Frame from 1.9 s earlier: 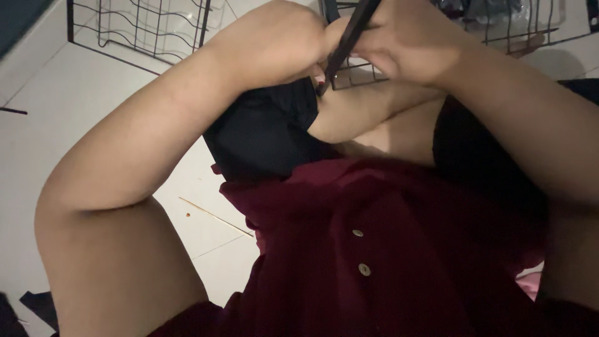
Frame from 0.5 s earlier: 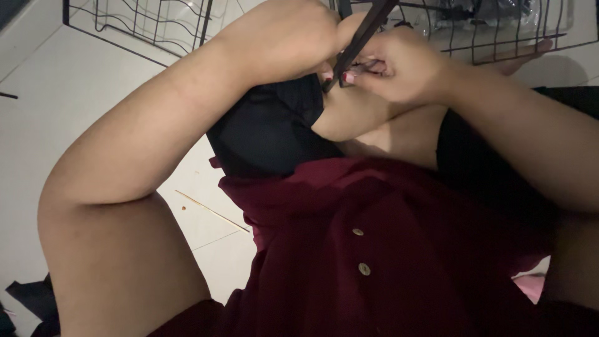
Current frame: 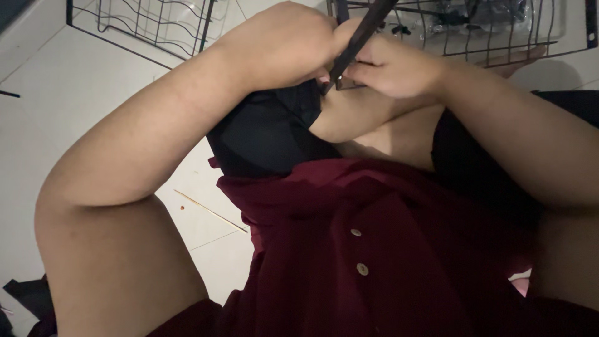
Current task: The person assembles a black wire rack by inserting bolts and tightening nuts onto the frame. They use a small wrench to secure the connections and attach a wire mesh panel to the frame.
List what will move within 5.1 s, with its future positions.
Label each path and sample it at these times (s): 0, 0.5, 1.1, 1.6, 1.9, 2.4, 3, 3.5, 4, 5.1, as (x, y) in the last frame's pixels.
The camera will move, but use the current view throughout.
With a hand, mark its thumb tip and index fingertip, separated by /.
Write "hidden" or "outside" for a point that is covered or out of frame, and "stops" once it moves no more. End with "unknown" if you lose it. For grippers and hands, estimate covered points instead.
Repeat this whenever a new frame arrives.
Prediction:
black metal frame bar: (358, 41) (356, 33) (350, 38) (343, 50) (340, 51) (347, 46) (343, 47) (339, 57) (340, 61) (337, 64)
black wire mesh basket: (463, 23) (463, 22) (462, 23) (445, 23) (436, 28) (444, 27) (477, 29) (477, 48) (460, 54) (457, 58)
small silver wrench: (360, 69) (356, 71) (357, 59) (360, 65) (357, 64) (365, 55) (376, 52) (363, 51) (357, 66) hidden
left hand: (329, 75)/(350, 34) (329, 94)/(353, 25) (347, 90)/(351, 16) (316, 80)/(348, 11) (316, 86)/(350, 12) (347, 95)/(347, 13) (342, 92)/(343, 11) (342, 90)/(344, 24) (345, 90)/(344, 39) (345, 92)/(342, 51)
right hand: (341, 74)/(328, 76) (339, 84)/(329, 78) (342, 85)/(340, 75) (342, 81)/(335, 69) (340, 81)/(337, 72) (355, 58)/(355, 59) (358, 55)/(369, 46) (380, 36)/(373, 40) (357, 67)/(357, 70) (360, 38)/(354, 58)

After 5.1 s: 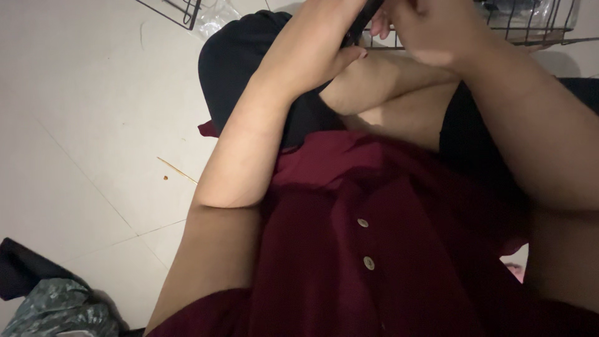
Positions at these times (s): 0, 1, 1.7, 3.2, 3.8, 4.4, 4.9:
black metal frame bar: (365, 19) (368, 11) (374, 2) outside outside outside outside
black wire mesh basket: (501, 17) (481, 9) (503, 1) outside outside outside outside
left hand: (367, 53)/(374, 1) (365, 52)/outside (360, 52)/outside outside outside outside outside
right hand: outside/(378, 19) (364, 10)/(364, 15) (365, 32)/(377, 29) (292, 1)/outside (327, 13)/(327, 12) outside outside

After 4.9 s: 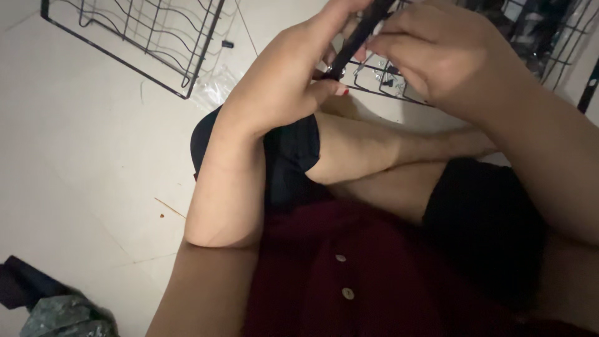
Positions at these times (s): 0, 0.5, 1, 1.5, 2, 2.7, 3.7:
black metal frame bar: (358, 36) (376, 42) (378, 46) (366, 45) (372, 42) (384, 39) (374, 35)
black wire mesh basket: (487, 37) (508, 42) (513, 51) (501, 54) (485, 55) (494, 54) (512, 47)
small silver wrench: (376, 31) hidden hidden hidden (393, 43) hidden hidden
left hand: (341, 88)/outside (346, 85)/(380, 10) (352, 90)/(382, 19) (352, 84)/(371, 20) (350, 81)/(377, 13) (356, 79)/(391, 12) (355, 79)/(385, 11)
right hand: (385, 52)/(375, 50) (379, 33)/(379, 44) (383, 47)/(381, 43) (379, 42)/(376, 37) (371, 48)/(368, 39) (367, 41)/(370, 37) (390, 40)/(383, 34)

